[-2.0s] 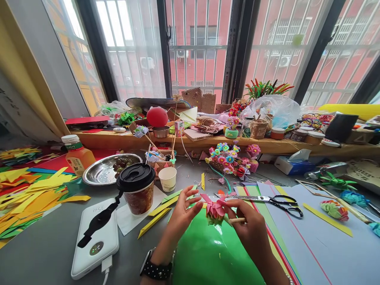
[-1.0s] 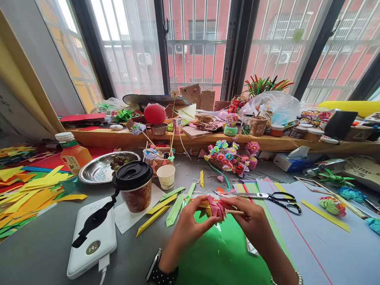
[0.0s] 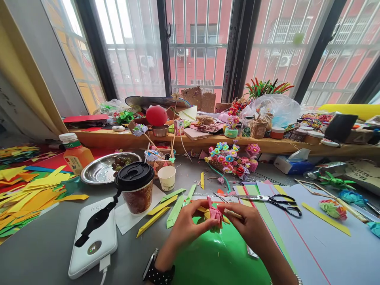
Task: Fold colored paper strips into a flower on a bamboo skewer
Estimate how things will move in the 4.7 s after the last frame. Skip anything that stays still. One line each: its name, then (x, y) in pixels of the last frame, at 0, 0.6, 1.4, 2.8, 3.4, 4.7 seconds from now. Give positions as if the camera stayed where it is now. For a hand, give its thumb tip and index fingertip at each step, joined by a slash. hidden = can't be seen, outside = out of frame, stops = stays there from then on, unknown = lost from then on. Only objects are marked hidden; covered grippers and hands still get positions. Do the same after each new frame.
pink, yellow and green folded paper flower: (214, 215) (212, 218) (208, 222) (213, 204) (214, 202) (206, 209)
bamboo skewer: (234, 213) (233, 226) (234, 243) (241, 212) (237, 235) (231, 240)
left hand: (219, 221)/(216, 206) (197, 195)/(207, 202) (212, 211)/(208, 214) (209, 212)/(212, 209) (197, 208)/(196, 190) (206, 203)/(206, 195)
right hand: (225, 213)/(215, 209) (224, 213)/(213, 210) (220, 217)/(214, 218) (224, 208)/(226, 209) (223, 215)/(218, 217) (215, 220)/(212, 220)

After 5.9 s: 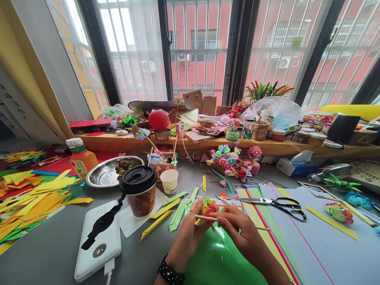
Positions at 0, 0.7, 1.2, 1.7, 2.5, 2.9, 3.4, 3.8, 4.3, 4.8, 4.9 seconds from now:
pink, yellow and green folded paper flower: (208, 209) (211, 207) (216, 212) (215, 213) (220, 216) (224, 222) (219, 210) (215, 206) stops
bamboo skewer: (232, 223) (242, 220) (251, 221) (250, 220) (254, 233) (258, 236) (245, 223) (244, 220) (244, 219) (237, 215) (237, 216)
left hand: (204, 201)/(207, 204) (198, 196)/(200, 196) (213, 218)/(216, 220) (211, 219)/(214, 220) (217, 218)/(221, 223) (217, 217)/(224, 221) (199, 198)/(209, 196) (209, 203)/(216, 201) (213, 207)/(215, 203) (210, 206)/(212, 192) (210, 206)/(211, 190)
right hand: (218, 220)/(208, 218) (221, 215)/(215, 213) (219, 217)/(215, 220) (219, 219)/(215, 221) (220, 218)/(222, 225) (221, 216)/(223, 226) (225, 209)/(223, 216) (225, 214)/(219, 215) (226, 214)/(222, 214) stops

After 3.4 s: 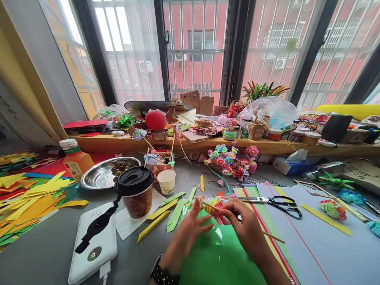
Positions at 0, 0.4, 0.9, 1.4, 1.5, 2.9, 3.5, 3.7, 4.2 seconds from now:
bamboo skewer: (242, 222) (241, 219) (240, 218) (234, 214) (234, 215) (223, 216) (220, 217) stops
left hand: (196, 198)/(206, 196) (206, 203)/(213, 201) (210, 207)/(213, 203) (207, 206)/(209, 191) stops
right hand: (222, 208)/(221, 215) (222, 213)/(217, 215) (222, 213)/(219, 214) (222, 213)/(220, 210) (221, 214)/(220, 213) (218, 215)/(233, 204) (216, 216)/(232, 223) stops

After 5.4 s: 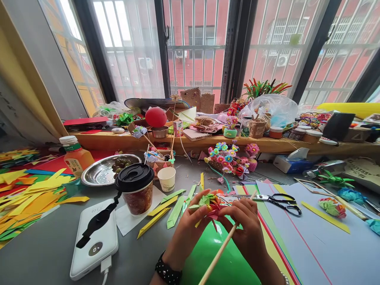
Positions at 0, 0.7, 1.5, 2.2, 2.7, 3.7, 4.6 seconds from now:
pink, yellow and green folded paper flower: (212, 206) (205, 209) (209, 200) (207, 202) (212, 200) (218, 219) (216, 229)
bamboo skewer: (225, 244) (228, 240) (231, 234) (224, 232) (226, 223) (227, 234) (225, 232)
left hand: (206, 205)/(209, 191) (197, 209)/(200, 187) (206, 210)/(201, 191) (199, 196)/(196, 211) (215, 215)/(222, 207) (214, 217)/(217, 219) (212, 223)/(215, 222)
right hand: (221, 211)/(221, 217) (222, 209)/(223, 207) (224, 205)/(225, 208) (225, 208)/(224, 213) (227, 204)/(226, 212) (220, 215)/(219, 216) (220, 223)/(218, 222)

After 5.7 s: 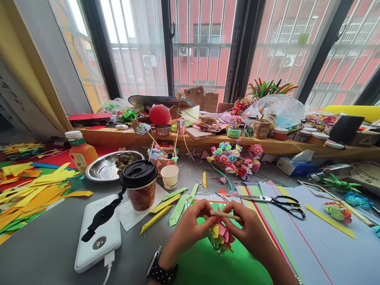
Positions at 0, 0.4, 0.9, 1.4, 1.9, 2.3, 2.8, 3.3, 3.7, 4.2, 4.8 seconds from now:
pink, yellow and green folded paper flower: (220, 234) (217, 232) (218, 218) (217, 219) (216, 217) (216, 216) (216, 217) (217, 212) (220, 215) stops
bamboo skewer: (227, 215) (219, 235) (236, 231) (223, 215) (214, 227) (216, 220) (214, 227) (241, 213) (239, 217) (224, 238) (221, 235)
left hand: (220, 218)/(217, 219) (218, 218)/(216, 218) (220, 222)/(216, 203) (225, 228)/(219, 211) (223, 222)/(217, 208) (224, 223)/(218, 209) (224, 225)/(217, 209) (217, 211)/(213, 202) (220, 216)/(217, 205) (210, 208)/(218, 207) (208, 212)/(217, 213)
right hand: (224, 219)/(223, 221) (222, 220)/(219, 217) (229, 208)/(224, 208) (229, 214)/(219, 210) (226, 212)/(218, 212) (226, 213)/(217, 210) (225, 214)/(218, 212) (228, 210)/(225, 208) (230, 208)/(227, 210) (227, 210)/(221, 209) (223, 212)/(217, 213)

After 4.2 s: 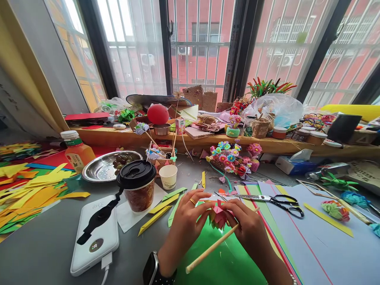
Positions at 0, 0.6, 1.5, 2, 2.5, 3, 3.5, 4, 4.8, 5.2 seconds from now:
pink, yellow and green folded paper flower: (218, 215) (217, 217) (216, 218) (216, 218) (216, 218) (216, 219) (212, 233) (215, 234) (213, 231) (217, 234)
bamboo skewer: (223, 238) (220, 236) (223, 244) (224, 243) (223, 243) (224, 243) (241, 257) (241, 256) (248, 256) (237, 258)
left hand: (209, 208)/(217, 207) (207, 212)/(216, 213) (208, 212)/(216, 213) (210, 212)/(216, 214) (210, 212)/(216, 215) (209, 216)/(213, 217) (215, 217)/(215, 222) (218, 212)/(216, 217) (214, 209)/(211, 215) (209, 206)/(217, 224)
right hand: (226, 210)/(220, 209) (222, 212)/(216, 213) (223, 213)/(217, 213) (222, 215)/(217, 214) (221, 216)/(218, 219) (220, 216)/(214, 216) (219, 222)/(215, 223) (222, 219)/(219, 221) (222, 223)/(218, 223) (223, 221)/(216, 220)

